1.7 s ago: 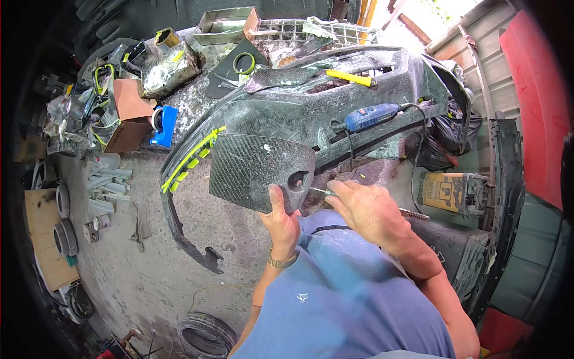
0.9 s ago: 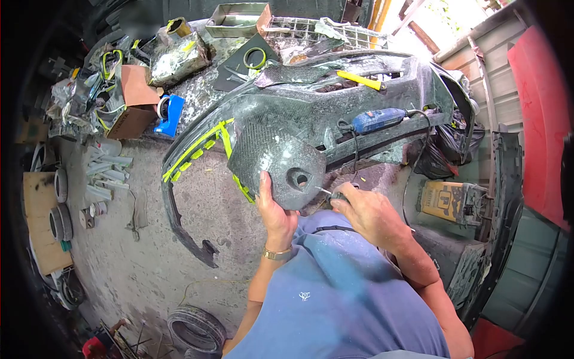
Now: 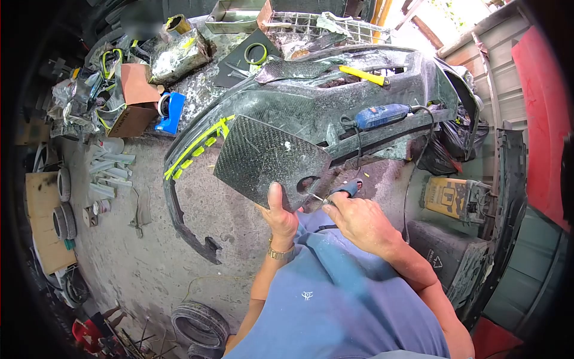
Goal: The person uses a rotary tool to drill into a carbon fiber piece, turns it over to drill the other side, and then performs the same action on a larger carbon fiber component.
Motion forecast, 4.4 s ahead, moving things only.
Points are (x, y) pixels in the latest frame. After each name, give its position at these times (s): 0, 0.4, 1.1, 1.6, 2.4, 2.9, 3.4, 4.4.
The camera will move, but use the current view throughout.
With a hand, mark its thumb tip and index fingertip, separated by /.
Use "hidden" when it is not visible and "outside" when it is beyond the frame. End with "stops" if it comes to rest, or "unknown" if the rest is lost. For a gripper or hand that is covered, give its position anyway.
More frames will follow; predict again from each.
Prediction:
rotary tool flex-shaft handpiece: (355, 215) (359, 209) (362, 201) (361, 201) (360, 196) (360, 198) (361, 203) (361, 208)
left hand: (268, 185)/(267, 169) (268, 183)/(265, 168) (271, 180)/(275, 169) (279, 183)/(274, 169) (269, 177)/(267, 163) (268, 179)/(266, 164) (269, 180)/(269, 168) (284, 187)/(275, 169)
right hand: (328, 210)/(339, 207) (334, 207)/(343, 204) (333, 195)/(345, 193) (333, 194)/(345, 192) (332, 191)/(342, 188) (332, 194)/(343, 191) (331, 199)/(342, 194) (332, 204)/(345, 198)

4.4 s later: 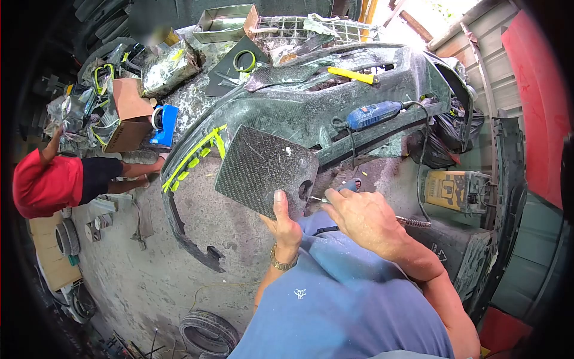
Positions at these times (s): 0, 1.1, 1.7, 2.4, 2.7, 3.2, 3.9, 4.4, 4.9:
carbon fiber cover with a hole: (266, 171) (269, 173) (267, 174) (267, 176) (265, 177) (271, 176) (272, 178) (281, 175) (307, 173)
rotary tool flex-shaft handpiece: (356, 210) (358, 206) (357, 204) (357, 209) (356, 211) (379, 183) (359, 199) (371, 173) (360, 131)
left hand: (277, 194)/(268, 177) (281, 194)/(279, 180) (284, 200)/(281, 181) (279, 200)/(284, 182) (276, 199)/(282, 180) (241, 184)/(257, 167) (223, 185)/(253, 164) (241, 199)/(252, 172) (288, 179)/(296, 167)
right hand: (327, 208)/(340, 201) (329, 205)/(342, 197) (327, 207)/(339, 200) (328, 211)/(340, 205) (328, 211)/(339, 206) (362, 184)/(364, 175) (344, 200)/(349, 187) (351, 184)/(355, 163) (342, 139)/(343, 133)

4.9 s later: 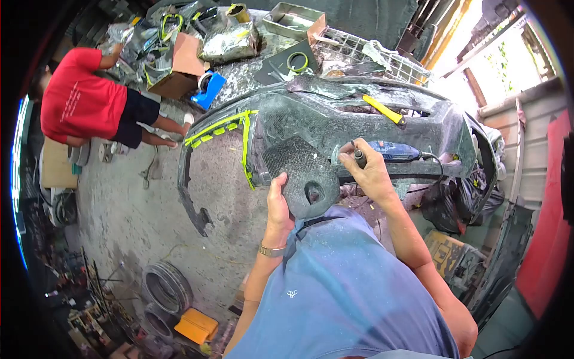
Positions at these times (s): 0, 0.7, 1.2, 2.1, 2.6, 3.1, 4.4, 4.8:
carbon fiber cover with a hole: (302, 176) (297, 162) (299, 160) (301, 169) (296, 163) (295, 141) (306, 171) (304, 173)
rotary tool flex-shaft handpiece: (361, 159) (358, 188) (356, 192) (364, 158) (332, 166) (342, 149) (348, 184) (347, 188)
left hand: (284, 174)/(296, 167) (295, 169)/(294, 162) (299, 168)/(296, 160) (278, 151)/(296, 151) (278, 157)/(290, 154) (266, 148)/(272, 142) (302, 194)/(291, 195) (300, 198)/(290, 197)
right hand: (342, 159)/(346, 154) (336, 190)/(344, 185) (343, 197)/(340, 186) (350, 163)/(354, 156) (312, 171)/(319, 154) (319, 152)/(323, 149) (330, 179)/(338, 180) (327, 183)/(332, 180)

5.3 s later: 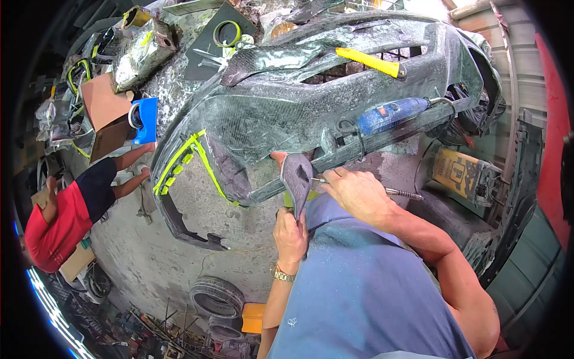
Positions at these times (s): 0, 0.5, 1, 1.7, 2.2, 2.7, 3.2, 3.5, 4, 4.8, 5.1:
rotary tool flex-shaft handpiece: (354, 186) (354, 185) (354, 182) (353, 180) (353, 181) (353, 187) (353, 189) (354, 187) (353, 191) (354, 184) (354, 172)

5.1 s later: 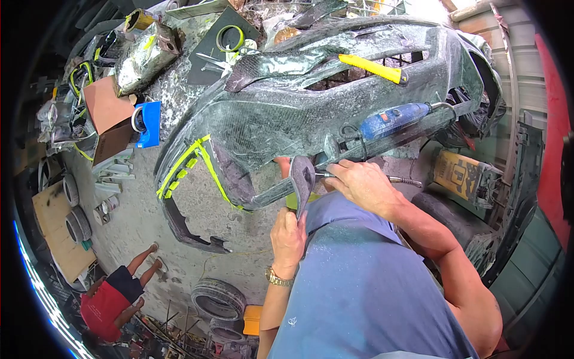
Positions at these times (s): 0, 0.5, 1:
carbon fiber cover with a hole: (302, 182) (302, 181) (284, 193)
rotary tool flex-shaft handpiece: (357, 177) (355, 169) (383, 151)
left hand: (305, 214)/(293, 220) (302, 214)/(291, 220) (269, 217)/(265, 200)
right hand: (331, 182)/(339, 176) (331, 175)/(337, 169) (372, 157)/(376, 147)

